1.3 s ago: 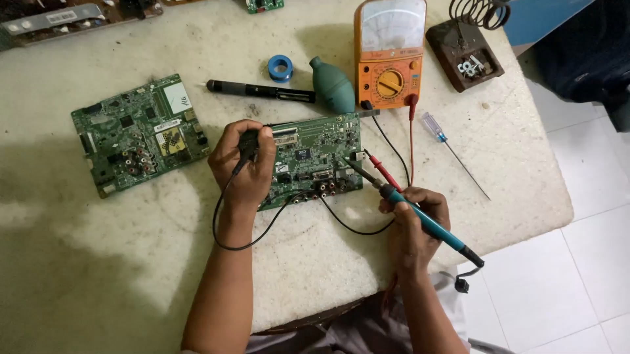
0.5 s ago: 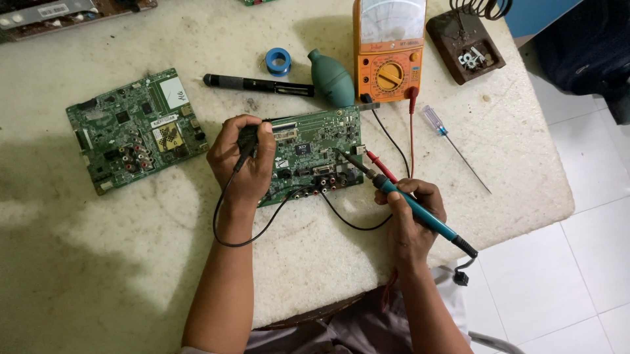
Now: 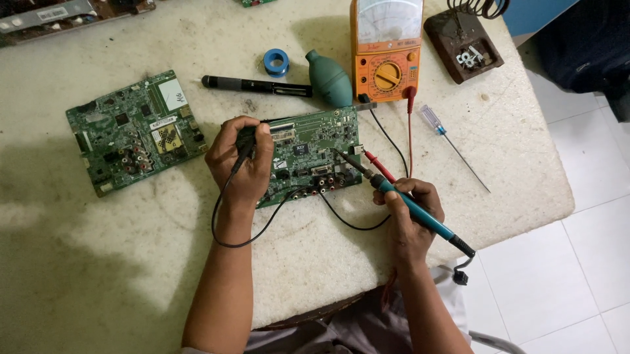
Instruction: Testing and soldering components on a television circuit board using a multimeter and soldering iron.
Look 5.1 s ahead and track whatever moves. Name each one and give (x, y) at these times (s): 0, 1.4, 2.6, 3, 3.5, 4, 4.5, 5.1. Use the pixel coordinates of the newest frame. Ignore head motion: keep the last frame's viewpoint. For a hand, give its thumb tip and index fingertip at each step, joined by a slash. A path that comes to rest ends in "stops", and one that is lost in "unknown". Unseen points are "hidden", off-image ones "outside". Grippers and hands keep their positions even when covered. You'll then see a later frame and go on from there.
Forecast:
teal soldering iron: (406, 203) (434, 208) (422, 193) (421, 203) (397, 206) (398, 216) (392, 213) (413, 204)
green TV circuit board: (305, 156) (297, 190) (290, 190) stops
blue solder wire spool: (276, 62) (276, 62) (362, 232) (338, 191) (297, 193) (295, 197) (297, 212) (296, 179)
black multimeter probe with lead: (245, 146) (248, 173) (243, 177) stops
left hand: (262, 128)/(260, 124) (271, 154)/(255, 160) (366, 253)/(378, 213) (341, 203)/(355, 183) (331, 191)/(330, 192) (323, 197)/(327, 205) (338, 213)/(342, 207) (307, 167)/(308, 174)
right hand: (391, 191)/(399, 186) (427, 193)/(435, 194) (408, 220)/(419, 182) (381, 202)/(406, 190) (359, 203)/(376, 193) (360, 222)/(376, 201) (354, 218)/(369, 195) (408, 200)/(412, 188)

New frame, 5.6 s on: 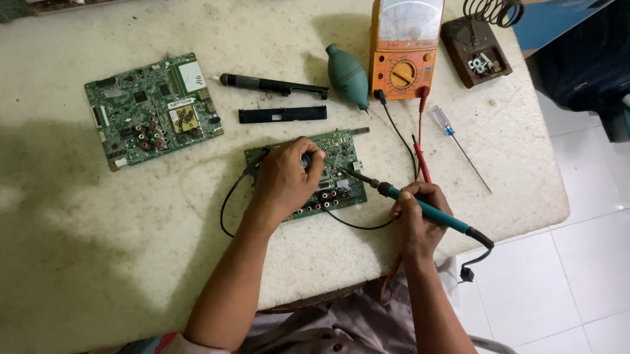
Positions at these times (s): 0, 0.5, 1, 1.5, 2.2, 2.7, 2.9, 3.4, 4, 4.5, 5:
teal soldering iron: (415, 205) (412, 203) (410, 202) (414, 203) (412, 203) (412, 203) (414, 202) (413, 202) (413, 202) (400, 219) (396, 219)
right hand: (404, 191)/(405, 191) (398, 189)/(398, 189) (396, 189)/(396, 189) (400, 190)/(401, 188) (397, 189)/(398, 189) (396, 190)/(395, 190) (401, 190)/(400, 190) (398, 189)/(398, 191) (397, 188)/(397, 190) (386, 205)/(386, 201) (380, 204)/(381, 200)

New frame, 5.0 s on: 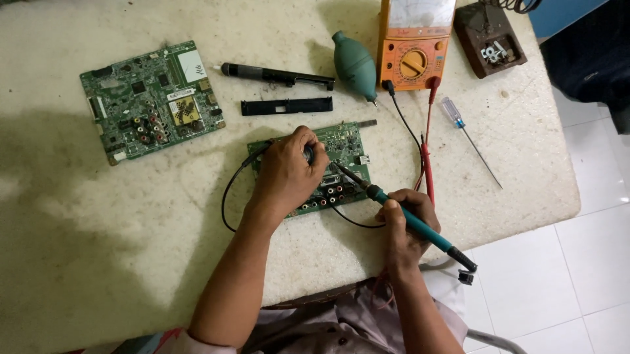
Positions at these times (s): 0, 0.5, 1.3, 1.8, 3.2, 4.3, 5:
teal soldering iron: (404, 215) (403, 214) (383, 244) (381, 237) (380, 231) (402, 203) (412, 201)
blue solder wire spool: (308, 153) (308, 153) (303, 151) (303, 152) (304, 152) (324, 172) (303, 155)
left hand: (317, 145)/(315, 154) (317, 146)/(315, 155) (312, 149)/(303, 155) (308, 147)/(304, 155) (310, 147)/(306, 155) (348, 162)/(348, 174) (326, 149)/(329, 150)
right hand: (387, 200)/(388, 195) (387, 200)/(386, 198) (366, 225)/(366, 220) (370, 215)/(367, 209) (367, 211)/(365, 205) (368, 190)/(385, 185) (397, 193)/(399, 179)

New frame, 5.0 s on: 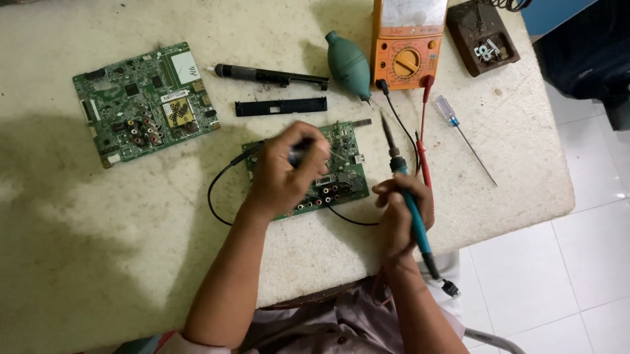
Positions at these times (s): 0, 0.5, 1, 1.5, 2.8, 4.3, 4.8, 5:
teal soldering iron: (409, 200) (399, 195) (412, 192) (410, 189) (365, 157) (435, 194) (408, 195) (381, 215)
green TV circuit board: (306, 170) (306, 170) (306, 170) (306, 170) (309, 175) (321, 186) (313, 174) (317, 176)
blue solder wire spool: (299, 154) (312, 161) (310, 169) (310, 177) (266, 236) (236, 181) (230, 173) (250, 162)
black multimeter probe with lead: (247, 153) (247, 153) (247, 153) (247, 153) (247, 153) (310, 119) (310, 104) (313, 99)
left hand: (323, 148)/(325, 149) (343, 154)/(340, 158) (342, 166)/(347, 166) (343, 184)/(347, 177) (278, 220)/(275, 209) (251, 174)/(257, 169) (244, 182)/(249, 178) (266, 161)/(271, 159)
right hand: (394, 191)/(396, 177) (364, 188)/(383, 184) (369, 186)/(402, 179) (369, 183)/(400, 176) (354, 157)/(342, 145) (386, 207)/(415, 197) (368, 205)/(377, 195) (348, 227)/(353, 219)

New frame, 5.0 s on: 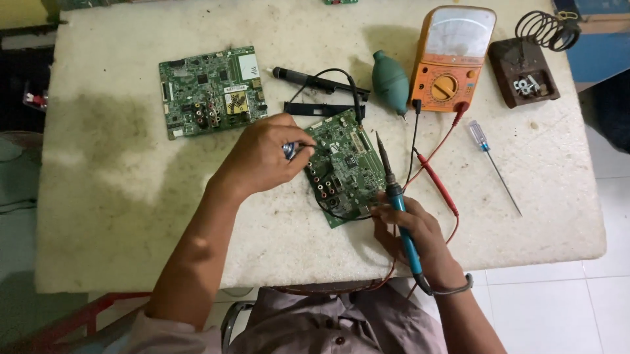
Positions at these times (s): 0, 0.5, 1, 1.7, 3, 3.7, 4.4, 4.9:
teal soldering iron: (401, 216) (482, 206) (529, 215) (433, 205) (396, 153) (476, 176) (475, 221) (351, 235)
green TV circuit board: (346, 169) (346, 169) (346, 169) (346, 169) (334, 163) (329, 156) (336, 158) (336, 158)
blue solder wire spool: (291, 149) (306, 146) (315, 143) (285, 155) hidden (273, 199) (272, 143) (280, 131)
black multimeter probe with lead: (355, 103) (359, 108) (375, 115) (369, 126) (368, 129) (388, 133) stops
left hand: (305, 151)/(310, 150) (343, 141)/(350, 122) (333, 134)/(332, 118) (313, 146)/(302, 148) (333, 208)/(328, 201) (282, 188)/(284, 183) (290, 129)/(297, 117) (296, 123)/(305, 122)
right hand: (368, 224)/(374, 215) (457, 187)/(469, 187) (497, 202)/(520, 200) (412, 208)/(419, 199) (370, 142)/(374, 136) (423, 168)/(461, 162) (419, 222)/(463, 216) (333, 237)/(331, 230)

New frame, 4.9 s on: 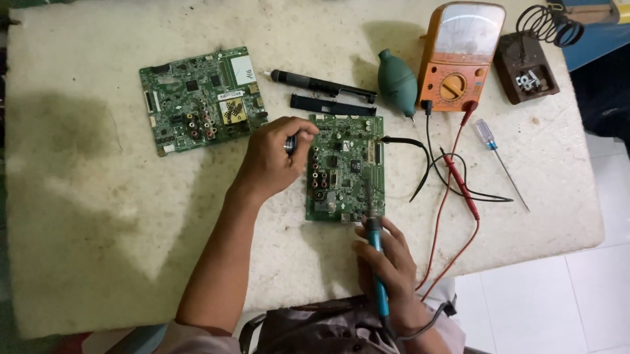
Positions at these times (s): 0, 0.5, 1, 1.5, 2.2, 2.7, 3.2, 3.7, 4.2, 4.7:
teal soldering iron: (376, 251) (390, 242) (375, 241) (377, 235) (407, 238) (400, 239) (398, 238) (397, 237) (388, 241) (383, 241)
blue solder wire spool: (290, 144) (298, 150) (321, 201) (319, 201) (311, 165) (316, 168) stops
left hand: (308, 134)/(317, 132) (313, 144)/(323, 143) (337, 214)/(345, 223) (344, 215)/(345, 215) (328, 165)/(319, 165) (330, 170)/(325, 170) stops
right hand: (357, 253)/(354, 247) (370, 256)/(367, 240) (343, 236)/(351, 237) (348, 230)/(352, 228) (390, 220)/(398, 217) (382, 220)/(389, 215) (378, 216)/(386, 213) (378, 215)/(385, 214) (372, 222)/(377, 220) (367, 222)/(371, 222)

